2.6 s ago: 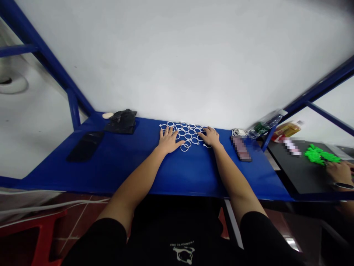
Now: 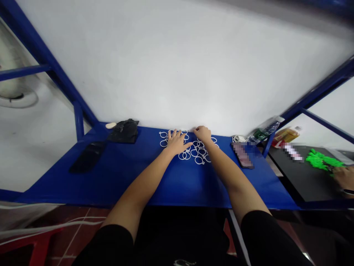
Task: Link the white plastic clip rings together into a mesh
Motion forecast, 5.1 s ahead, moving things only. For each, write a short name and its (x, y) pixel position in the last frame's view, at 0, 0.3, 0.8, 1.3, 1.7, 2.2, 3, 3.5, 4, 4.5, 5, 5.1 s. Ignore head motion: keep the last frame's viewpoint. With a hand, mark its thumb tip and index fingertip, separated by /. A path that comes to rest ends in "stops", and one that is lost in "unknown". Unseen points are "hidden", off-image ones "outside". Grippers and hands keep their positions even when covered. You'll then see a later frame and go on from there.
left hand: (192, 142)/(186, 133) (194, 143)/(189, 133) (194, 145)/(189, 140) (194, 146)/(189, 140) (197, 138)/(197, 133) (195, 147)/(194, 148) (188, 167)/(188, 170) (188, 158)/(188, 156) (193, 160)/(193, 160) (194, 156)/(195, 154) (192, 151)/(193, 150) (192, 151)/(193, 150)
right hand: (195, 129)/(196, 131) (190, 130)/(193, 131) (189, 130)/(190, 131) (195, 125)/(195, 128) (199, 138)/(198, 140) (195, 146)/(194, 150) (199, 147)/(200, 148) (196, 157)/(194, 152) (203, 166)/(203, 160) (198, 152)/(197, 153) stops

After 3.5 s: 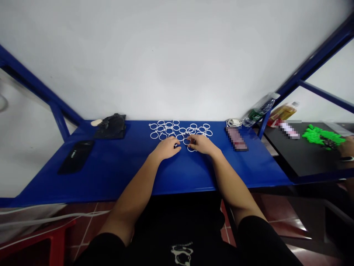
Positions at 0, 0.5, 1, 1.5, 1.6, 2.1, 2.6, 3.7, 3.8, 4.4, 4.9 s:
left hand: (180, 148)/(181, 145) (185, 149)/(186, 149) (186, 145)/(188, 143) (184, 140)/(184, 139) (184, 140)/(184, 139) (182, 140)/(183, 141) (175, 137)/(176, 137) (181, 146)/(182, 144) (181, 146)/(183, 144) (184, 142)/(186, 140) (185, 146)/(181, 148)
right hand: (189, 146)/(186, 141) (197, 154)/(196, 149) (190, 141)/(189, 141) (187, 140)/(185, 141) (187, 140)/(186, 142) (185, 140)/(184, 140) (185, 147)/(184, 147) (187, 144)/(184, 142) (187, 145)/(184, 143) (186, 140)/(183, 141) (187, 140)/(183, 140)

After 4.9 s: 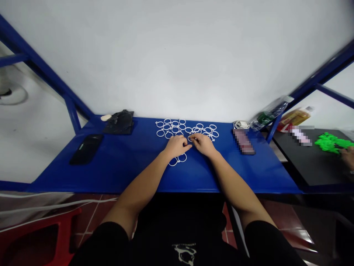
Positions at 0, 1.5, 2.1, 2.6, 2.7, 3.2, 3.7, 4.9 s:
white plastic clip ring: hidden hidden (189, 142) (189, 144) (187, 147) (188, 151) (190, 156) (190, 156)
left hand: (190, 145)/(186, 147) (189, 137)/(190, 137) (190, 137)/(189, 140) (190, 140)/(189, 142) (190, 144)/(190, 145) (196, 153)/(195, 152) (193, 146)/(194, 144) (191, 145)/(192, 144)
right hand: (193, 139)/(189, 139) (192, 145)/(185, 132) (192, 139)/(191, 140) (193, 139)/(192, 140) (197, 137)/(195, 138) (204, 139)/(200, 137) (200, 145)/(197, 143) (198, 140)/(194, 137)

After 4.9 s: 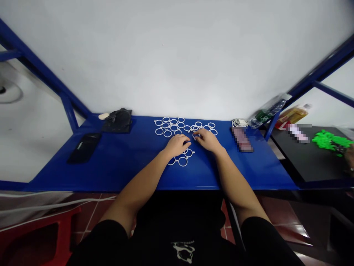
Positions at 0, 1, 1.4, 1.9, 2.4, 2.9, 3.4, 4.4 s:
white plastic clip ring: hidden hidden hidden (208, 137) (195, 131) (191, 134) (190, 133) (189, 138)
left hand: (189, 143)/(190, 142) (189, 139)/(187, 144) (189, 138)/(187, 139) (194, 149)/(194, 146) (192, 145)/(193, 143) (189, 138)/(191, 137) (186, 138)/(187, 140) (186, 142)/(186, 143)
right hand: (196, 138)/(192, 135) (188, 137)/(191, 140) (190, 137)/(191, 139) (213, 136)/(208, 132) (200, 134)/(197, 129) (192, 139)/(189, 132) (190, 138)/(194, 138) (214, 135)/(212, 129)

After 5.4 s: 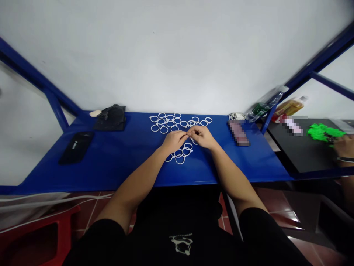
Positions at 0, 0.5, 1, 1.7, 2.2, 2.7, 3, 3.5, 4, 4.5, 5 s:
white plastic clip ring: hidden (201, 129) (196, 132) (190, 131) (187, 134) (186, 136) (186, 133) hidden hidden hidden hidden
left hand: (188, 135)/(188, 138) (193, 143)/(194, 137) (194, 146)/(196, 144) (187, 135)/(190, 129) (186, 133)/(188, 133) (184, 132)/(185, 135) (185, 130)/(186, 131) (191, 141)/(190, 143) (192, 142)/(192, 140) (185, 134)/(188, 129) (187, 133)/(188, 131)
right hand: (188, 133)/(189, 136) (202, 128)/(200, 123) (200, 132)/(199, 128) (192, 134)/(192, 135) (188, 133)/(187, 133) (187, 132)/(185, 133) (195, 125)/(194, 125) (209, 128)/(202, 123) (204, 125)/(201, 121) (186, 133)/(184, 134) (194, 127)/(190, 127)

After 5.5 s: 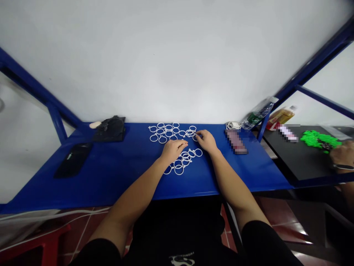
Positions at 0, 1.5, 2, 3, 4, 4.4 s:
white plastic clip ring: hidden hidden hidden (189, 135) (188, 131) (181, 141)
left hand: (187, 144)/(189, 143) (185, 144)/(186, 145) (182, 144)/(180, 150) (189, 152)/(189, 150) (186, 145)/(188, 142) (183, 142)/(185, 143)
right hand: (197, 135)/(195, 133) (186, 141)/(185, 142) (185, 142)/(183, 144) (194, 137)/(191, 134) (192, 133)/(191, 132) (185, 141)/(185, 142)

